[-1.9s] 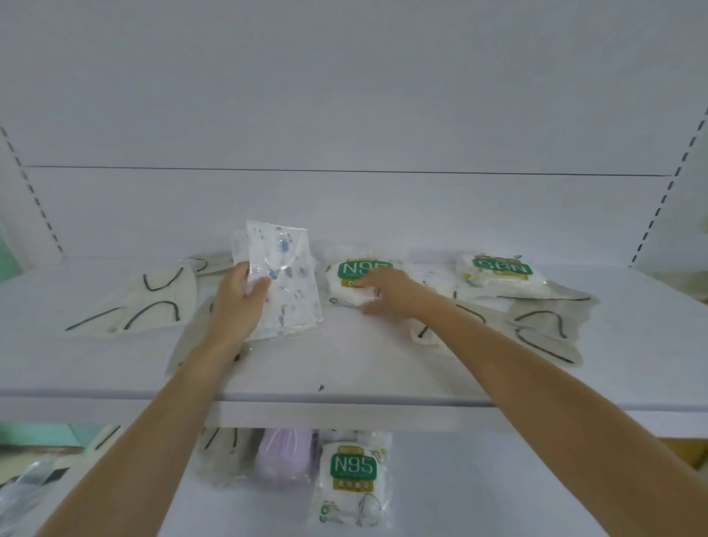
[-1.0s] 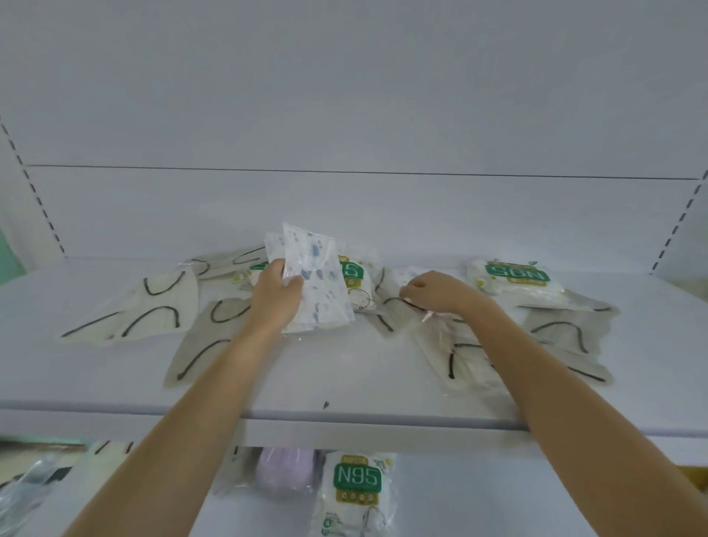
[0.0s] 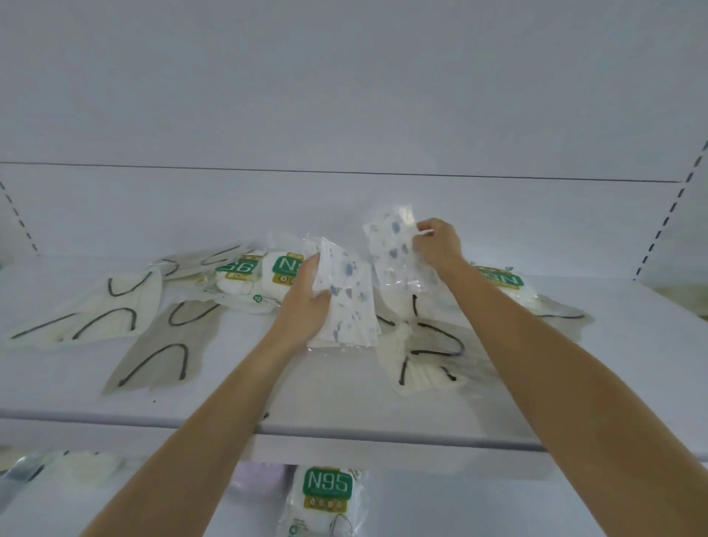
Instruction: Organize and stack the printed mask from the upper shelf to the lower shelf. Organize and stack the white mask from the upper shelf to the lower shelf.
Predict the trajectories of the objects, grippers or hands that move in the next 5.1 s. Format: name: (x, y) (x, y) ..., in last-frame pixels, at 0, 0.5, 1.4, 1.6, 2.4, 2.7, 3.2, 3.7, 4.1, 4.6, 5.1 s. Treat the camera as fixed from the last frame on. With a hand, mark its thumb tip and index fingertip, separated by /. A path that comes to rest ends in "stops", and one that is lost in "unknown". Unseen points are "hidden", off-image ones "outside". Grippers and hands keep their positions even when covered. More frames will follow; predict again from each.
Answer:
stack of printed masks: (344, 297) (283, 281) outside (118, 496) (162, 411) (135, 423) (66, 453) stops
N95 mask pack: (288, 273) (288, 273) (288, 273) (288, 273) (288, 273) (288, 273) (288, 273) (288, 273) (288, 273) (288, 273) (334, 262)
stack of white masks: (105, 308) (105, 308) (105, 308) (105, 308) (105, 308) (105, 308) (105, 308) (105, 308) (105, 308) (70, 303) (40, 248)
left hand: (325, 287)/(323, 252) (239, 258)/(250, 245) outside/(33, 514) (88, 527)/(108, 500) (139, 417)/(154, 401) (110, 419)/(121, 399) outside outside (45, 300)/(47, 286) (63, 304)/(84, 260) (28, 254)/(39, 218)
right hand: (421, 239)/(416, 229) (306, 263)/(307, 250) outside/(105, 528) (143, 526)/(160, 488) (160, 431)/(167, 418) (140, 446)/(160, 415) outside (53, 394)/(117, 352) (130, 340)/(171, 338) (83, 326)/(108, 311) (283, 275)/(307, 270)

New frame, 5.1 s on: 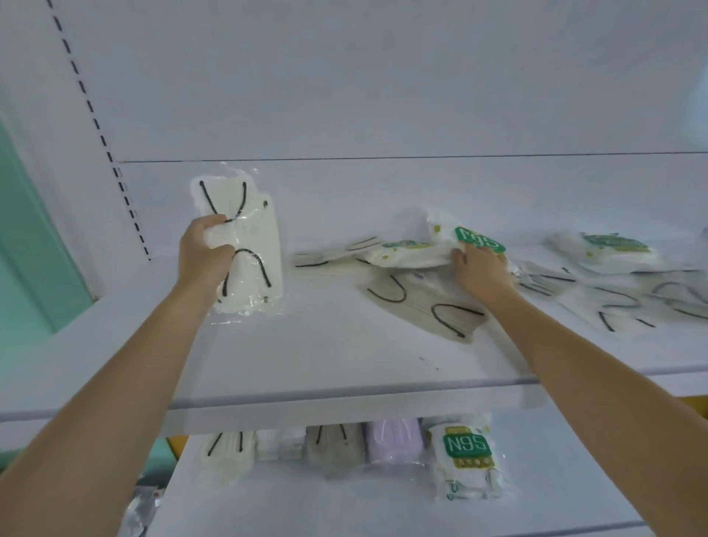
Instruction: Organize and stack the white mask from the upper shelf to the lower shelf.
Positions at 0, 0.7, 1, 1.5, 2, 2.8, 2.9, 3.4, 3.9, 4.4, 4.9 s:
stack of white masks: (241, 244) (247, 271) (242, 269) (211, 268) (259, 268) (268, 274) (272, 277) (193, 249) (434, 219) (535, 290) (458, 269)
white mask with black loops: (337, 267) (337, 267) (304, 295) (317, 253) (323, 232) (290, 283) (289, 283) (203, 244) hidden hidden hidden
white mask with black loops: hidden hidden hidden (300, 272) (337, 304) (333, 299) (332, 299) (300, 228) (447, 217) hidden hidden
white mask with black loops: (611, 308) (611, 308) (611, 308) (611, 308) (611, 308) (611, 308) (611, 308) (611, 308) (611, 308) (611, 308) (585, 323)
left hand: (221, 251)/(222, 215) (225, 285)/(229, 260) (218, 285)/(220, 257) (191, 287)/(183, 255) (246, 253)/(246, 249) (260, 266)/(262, 258) (258, 285)/(252, 254) (186, 264)/(175, 245) (421, 232)/(395, 176) (518, 297)/(523, 268) (441, 282)/(445, 250)
right hand: (457, 253)/(464, 249) (325, 276)/(327, 282) (321, 302)/(313, 278) (325, 263)/(332, 234) (321, 242)/(327, 234) (307, 287)/(314, 276) (321, 280)/(329, 267) (328, 234)/(319, 220) (459, 229)/(476, 202) (596, 313)/(589, 322) (569, 339)/(545, 314)

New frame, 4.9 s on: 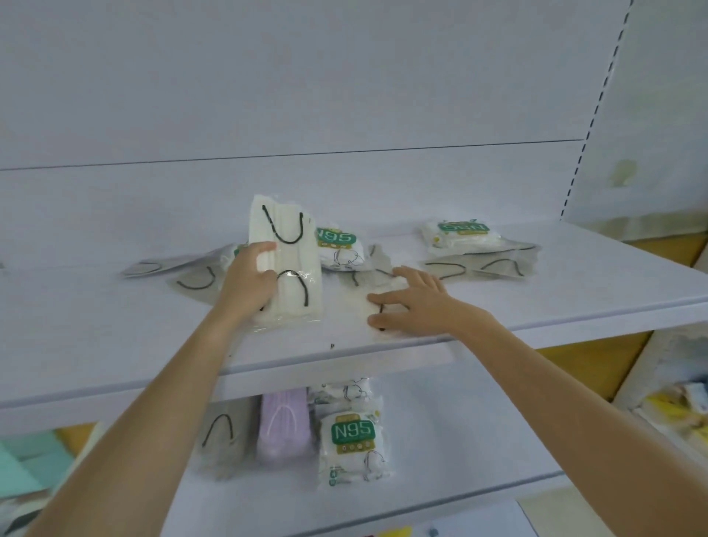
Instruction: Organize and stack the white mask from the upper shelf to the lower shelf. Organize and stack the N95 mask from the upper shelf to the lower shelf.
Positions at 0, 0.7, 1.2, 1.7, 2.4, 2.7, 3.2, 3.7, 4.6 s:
stack of white masks: (285, 260) (292, 254) (285, 245) (83, 342) (34, 533) (77, 441) (115, 427) (112, 439) (112, 439)
white mask with black loops: (382, 301) (397, 272) (284, 243) hidden hidden hidden hidden hidden hidden
left hand: (265, 273)/(275, 242) (276, 268)/(278, 240) (267, 261)/(255, 223) (47, 381)/outside outside (46, 469)/(41, 435) (91, 444)/(103, 420) (65, 455)/(68, 431) (4, 391)/(43, 350)
right hand: (369, 317)/(363, 296) (433, 262)/(419, 257) (294, 272)/(306, 227) (117, 355)/(123, 285) outside/(75, 524) (92, 465)/(104, 434) (108, 471)/(112, 445) (94, 489)/(102, 454) (117, 422)/(127, 387)

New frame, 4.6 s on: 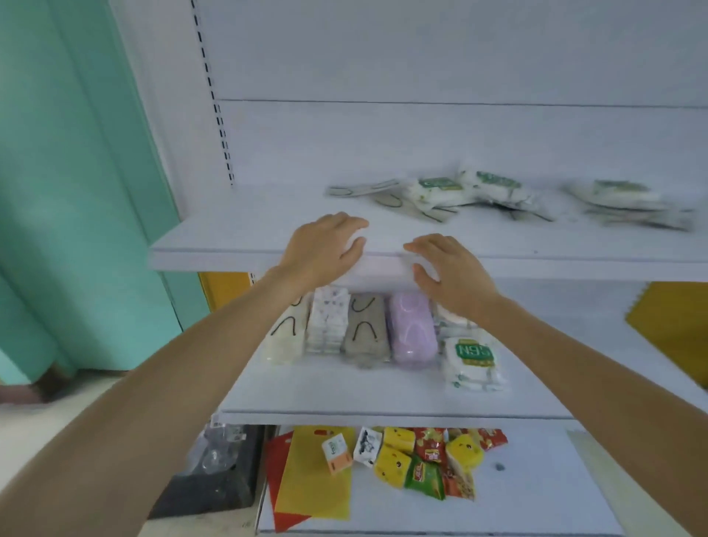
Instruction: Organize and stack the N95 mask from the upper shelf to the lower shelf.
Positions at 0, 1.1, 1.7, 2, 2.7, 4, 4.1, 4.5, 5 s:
N95 mask pack: (498, 186) (483, 192) (529, 145) (519, 164) (560, 347) (485, 346) (485, 345) (479, 341) (493, 340)
N95 mask pack: (439, 190) (447, 187) (467, 168) (488, 157) (533, 330) hidden hidden hidden hidden
left hand: (364, 233)/(365, 217) (443, 179)/(421, 170) (459, 174)/(455, 137) (499, 165)/(479, 121) (586, 303)/(588, 297) (486, 359)/(475, 330) (482, 356)/(470, 330) (479, 346)/(459, 325) (474, 346)/(462, 324)
right hand: (416, 268)/(409, 251) (498, 193)/(506, 183) (552, 161)/(560, 144) (575, 181)/(580, 144) (633, 339)/(631, 321) (505, 367)/(509, 344) (506, 363)/(507, 340) (500, 355)/(499, 335) (516, 356)/(524, 331)

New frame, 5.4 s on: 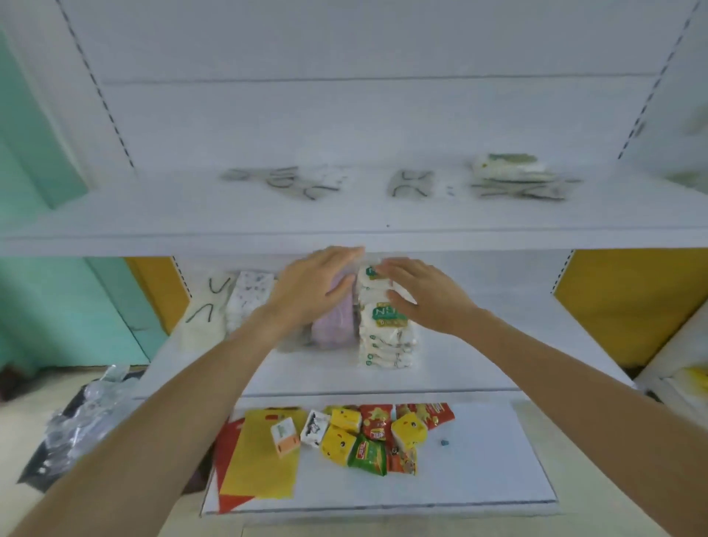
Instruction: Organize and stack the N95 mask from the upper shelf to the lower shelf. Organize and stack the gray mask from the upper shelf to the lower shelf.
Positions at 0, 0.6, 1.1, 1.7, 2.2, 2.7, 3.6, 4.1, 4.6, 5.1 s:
N95 mask pack: (511, 167) (511, 167) (506, 163) (409, 187) (318, 301) (378, 309) (383, 265) (374, 271) (374, 271) hidden
left hand: (354, 273)/(359, 248) (435, 183)/(433, 174) (457, 169)/(453, 159) (415, 162)/(395, 125) (302, 300)/(280, 313) (369, 314)/(352, 302) (366, 284)/(359, 267) (312, 324)/(317, 309) (334, 183)/(336, 171) (350, 175)/(351, 172)
right hand: (388, 289)/(377, 268) (508, 178)/(503, 168) (511, 171)/(522, 155) (442, 183)/(429, 157) (340, 339)/(340, 295) (389, 339)/(398, 317) (396, 285)/(397, 264) (336, 344)/(328, 318) (386, 198)/(380, 177) (405, 189)/(402, 193)

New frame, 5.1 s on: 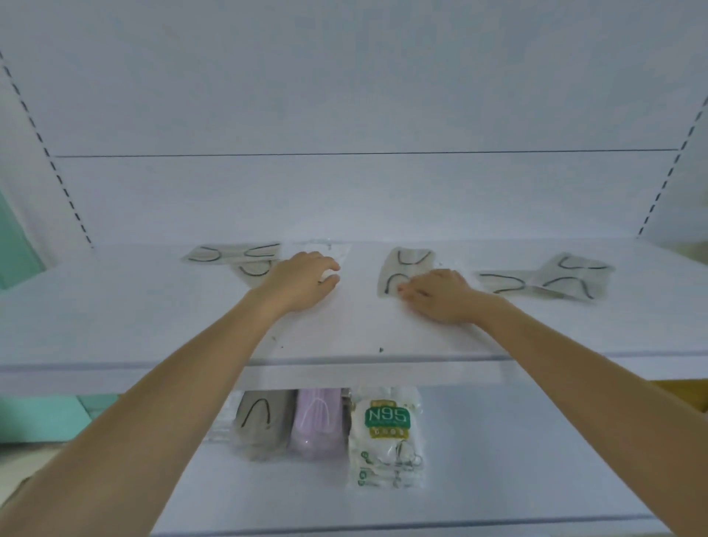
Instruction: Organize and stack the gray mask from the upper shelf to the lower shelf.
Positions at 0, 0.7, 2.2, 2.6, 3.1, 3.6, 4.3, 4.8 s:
gray mask with black loops: (254, 271) (254, 271) (254, 271) (254, 271) (267, 276) (225, 201) hidden hidden
gray mask with black loops: (232, 252) (232, 252) (232, 252) (232, 252) (232, 252) (239, 258) (249, 266) (231, 223)
stack of gray masks: (404, 270) (377, 262) (421, 262) (415, 245) (199, 249) (194, 251) (188, 256) (183, 256)
gray mask with black loops: (573, 277) (573, 277) (542, 274) (422, 239) hidden hidden hidden hidden
left hand: (335, 273)/(337, 264) (366, 254)/(358, 237) (408, 253)/(412, 236) (408, 249)/(408, 227) (179, 253)/(186, 232) (175, 237)/(190, 244) (172, 265)/(164, 239) (166, 246)/(170, 239)
right hand: (402, 288)/(398, 288) (391, 265)/(389, 266) (522, 264)/(515, 273) (424, 258)/(413, 251) (281, 290)/(292, 291) (224, 236)/(222, 239) (237, 279)/(242, 261) (238, 230)/(234, 243)

